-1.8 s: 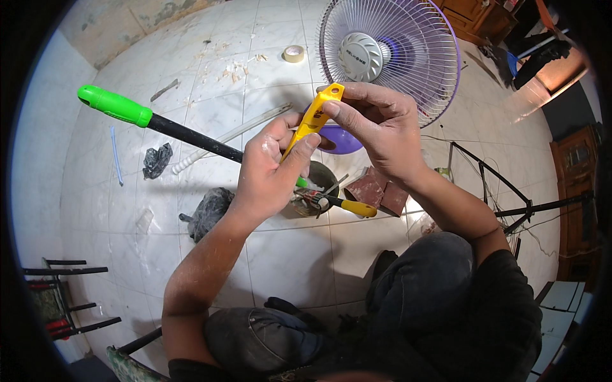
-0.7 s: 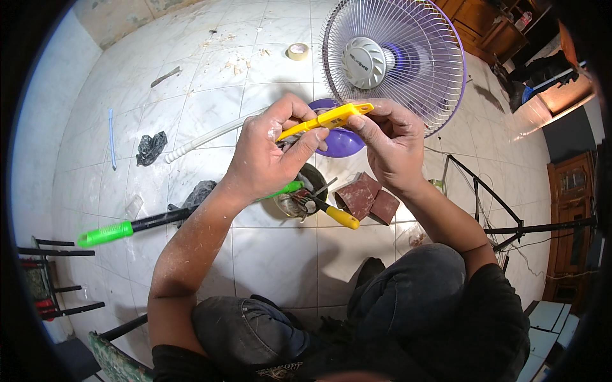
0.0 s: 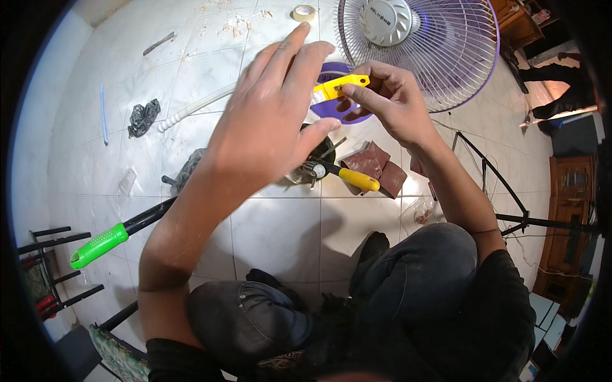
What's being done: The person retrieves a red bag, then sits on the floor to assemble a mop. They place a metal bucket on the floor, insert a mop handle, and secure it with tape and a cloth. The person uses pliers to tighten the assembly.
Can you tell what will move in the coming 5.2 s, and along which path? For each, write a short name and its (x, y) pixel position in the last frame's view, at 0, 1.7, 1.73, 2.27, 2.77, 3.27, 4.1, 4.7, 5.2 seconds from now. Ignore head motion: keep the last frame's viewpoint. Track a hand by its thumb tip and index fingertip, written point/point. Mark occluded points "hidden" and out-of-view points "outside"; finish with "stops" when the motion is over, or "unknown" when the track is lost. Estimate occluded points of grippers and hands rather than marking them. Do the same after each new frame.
yellow utility knife: (335, 88) (293, 139) stops
black pole with green grip: (158, 212) (205, 214) (204, 213) (206, 217) (221, 212) (212, 218) stops
purple table fan: (402, 53) (382, 64) (382, 64) (378, 47) (403, 45) (494, 112) (487, 109) stops
knotted gray plastic bag: (189, 170) (189, 170) (189, 170) (189, 170) (189, 170) (189, 170) (189, 170) (189, 170) (199, 181)
left hand: (336, 113)/(330, 60) (265, 183)/(261, 163) (266, 184)/(262, 162) (264, 193)/(255, 149) (269, 191)/(262, 156) (272, 178)/(266, 148) (260, 172)/(263, 139) (193, 151)/(186, 128) (195, 192)/(178, 173)
right hand: (346, 88)/(341, 89) (442, 23)/(486, 3) (443, 23)/(492, 5) (394, 91)/(411, 85) (387, 58)/(403, 54) (465, 120)/(467, 114) (482, 150)/(482, 140) (545, 92)/(546, 88) (552, 66)/(550, 60)

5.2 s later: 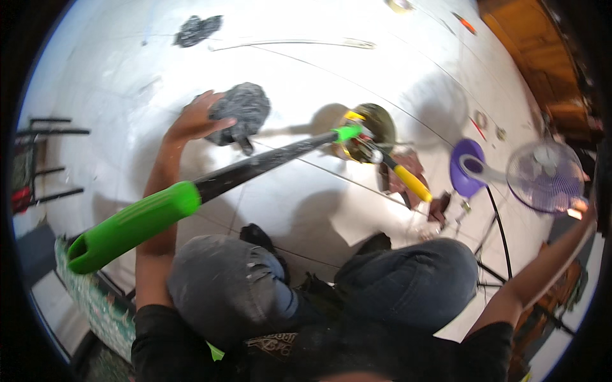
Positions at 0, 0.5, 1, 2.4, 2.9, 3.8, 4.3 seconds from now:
folded speckled sandpaper: (402, 170) (402, 170) (402, 170) (393, 183) (392, 183) (393, 177) (393, 177)
reddish-brown sandpaper sheet: (413, 194) (413, 194) (410, 192) (422, 203) (459, 223) (403, 198) (393, 183)
curled white-backed sandpaper: (460, 207) (460, 207) (460, 207) (460, 207) (460, 207) (415, 175) (402, 165)
left hand: (230, 123)/(219, 96) (227, 131)/(221, 100) (226, 152)/(227, 125) (383, 196)/(396, 173) (386, 216)/(403, 199) (412, 197)/(412, 187) (403, 183)/(402, 183)
right hand: (586, 175)/(587, 169) (567, 149)/(587, 154) (405, 197)/(420, 182) (426, 200)/(430, 205) (471, 219)/(468, 216) (449, 202)/(455, 208) (429, 204)/(434, 202)

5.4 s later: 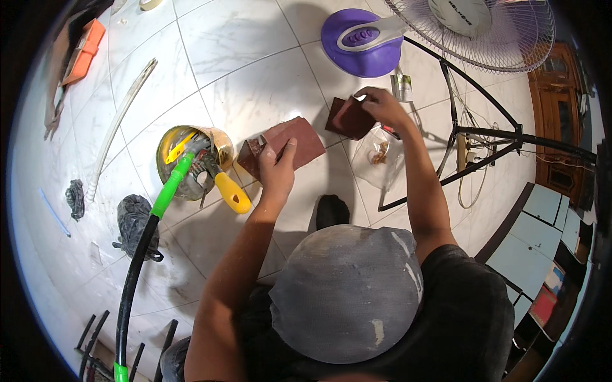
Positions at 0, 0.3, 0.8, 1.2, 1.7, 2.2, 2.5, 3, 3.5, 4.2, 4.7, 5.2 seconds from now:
black pole with green grip: (134, 267) (134, 267) (134, 267) (134, 267) (134, 267) (134, 267) (134, 267) (115, 302) (62, 252) (65, 268) (108, 308) (116, 305)
reddish-brown sandpaper sheet: (294, 143) (304, 142) (323, 129) (290, 71) (169, 163) (184, 163) (192, 162) (192, 162) hidden hidden hidden hidden
dark brown sandpaper piece: (350, 117) (345, 128) (343, 142) hidden hidden hidden hidden hidden hidden hidden hidden hidden
yellowish tape roll: (150, 3) (150, 3) (150, 3) (150, 3) (150, 3) (150, 3) (214, 92) (193, 47) (276, 191) (175, 176) stops
yellow-handled tool: (228, 188) (228, 188) (228, 188) (228, 188) (228, 188) (228, 188) (228, 188) (228, 188) (228, 188) (197, 174) (184, 190) (184, 190)
left hand: (293, 140)/(292, 133) (300, 141)/(296, 139) (321, 135)/(323, 126) (324, 181)/(319, 184) (280, 208)/(274, 212) (255, 255)/(246, 251) (212, 242)/(207, 237) (160, 226)/(146, 215) (135, 187)/(134, 189) (134, 190)/(132, 183) (172, 202)/(148, 170) (191, 218)/(153, 170)
right hand: (363, 105)/(361, 93) (348, 126)/(354, 114) (336, 132)/(334, 123) (297, 57)/(295, 20) (178, 168)/(173, 154) (181, 170)/(180, 157) (228, 98)/(188, 82) (185, 99)/(120, 40) (329, 206)/(241, 157) (207, 184)/(158, 137) (218, 184)/(164, 155) (298, 19)/(306, 4)

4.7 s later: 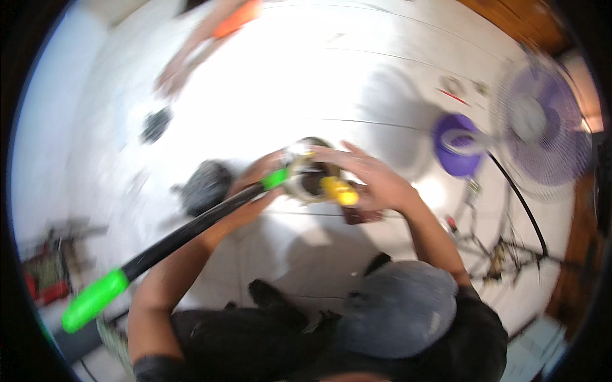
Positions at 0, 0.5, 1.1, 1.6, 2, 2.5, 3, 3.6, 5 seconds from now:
masking tape roll with red print: (451, 86) (451, 86) (439, 87) (341, 83) (336, 116) (406, 178) (396, 197) (375, 192) (332, 176)
red pencil: (452, 96) (452, 96) (414, 100) (335, 115) (326, 134) (318, 150) (318, 150) (318, 150) hidden
left hand: (281, 193)/(280, 156) (285, 215)/(275, 159) (286, 223)/(282, 180) (263, 180)/(262, 138) (266, 164)/(283, 134) (264, 177)/(271, 151) (263, 176)/(270, 158) (252, 199)/(251, 191) (220, 185)/(217, 171)
right hand: (340, 201)/(317, 156) (419, 104)/(428, 94) (436, 97)/(440, 90) (343, 110)/(336, 103) (335, 137)/(331, 127) (403, 187)/(402, 184) (390, 206)/(393, 198) (370, 216)/(374, 207) (394, 173)/(421, 152)

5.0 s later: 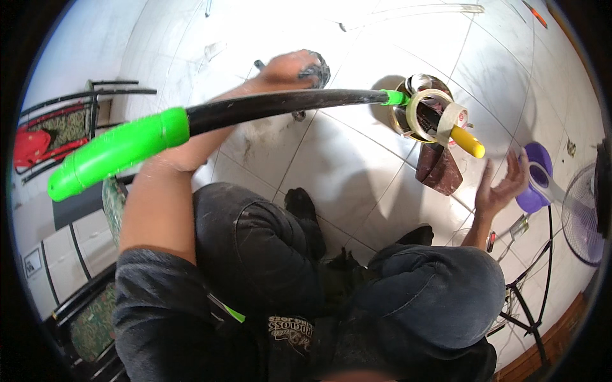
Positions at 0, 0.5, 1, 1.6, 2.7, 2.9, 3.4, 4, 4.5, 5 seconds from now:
knotted gray plastic bag: (308, 74) (296, 74) (299, 72) (322, 138) (323, 127) stops
folded speckled sandpaper: (438, 169) (438, 169) (438, 169) (438, 166) (394, 171) (378, 175) (388, 169) (378, 185) (375, 177) (379, 170)
left hand: (315, 77)/(317, 63) (309, 95)/(299, 62) (295, 74)/(309, 64) (305, 140)/(298, 132) (376, 184)/(376, 176) (385, 176)/(382, 166) (378, 165)/(377, 155) (379, 173)/(393, 173) (377, 167)/(388, 172) (382, 180)/(385, 165)
right hand: (490, 160)/(523, 159) (491, 167)/(507, 150) (485, 185)/(495, 165) (454, 185)/(458, 177) (410, 182)/(413, 190) (395, 190)/(396, 191) (408, 177)/(413, 173) (392, 186)/(404, 160) (392, 186)/(403, 162) (390, 178)/(405, 158)

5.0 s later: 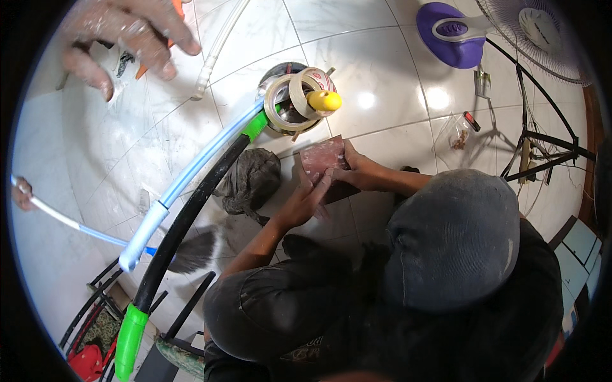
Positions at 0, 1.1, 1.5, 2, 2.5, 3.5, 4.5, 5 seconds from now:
black pole with green grip: (186, 218) (186, 218) (164, 180) (174, 99) (144, 87) (157, 133) (168, 170) (129, 74)
folded speckled sandpaper: (325, 167) (280, 144) (279, 117) hidden hidden hidden (300, 85) hidden
light blue handled pole: (182, 183) (182, 183) (169, 155) (185, 79) (172, 59) (185, 82) (192, 119) (180, 44)
left hand: (325, 180)/(320, 164) (264, 146)/(240, 116) (255, 110)/(250, 91) (239, 83)/(237, 65) (261, 73)/(249, 58) (267, 65)/(262, 64) (281, 82)/(274, 71) (270, 48)/(262, 47)
right hand: (331, 171)/(330, 142) (315, 154)/(292, 146) (312, 138)/(290, 122) (277, 122)/(270, 104) (299, 131)/(271, 108) (298, 126)/(287, 84) (310, 145)/(292, 109) (298, 88)/(296, 76)

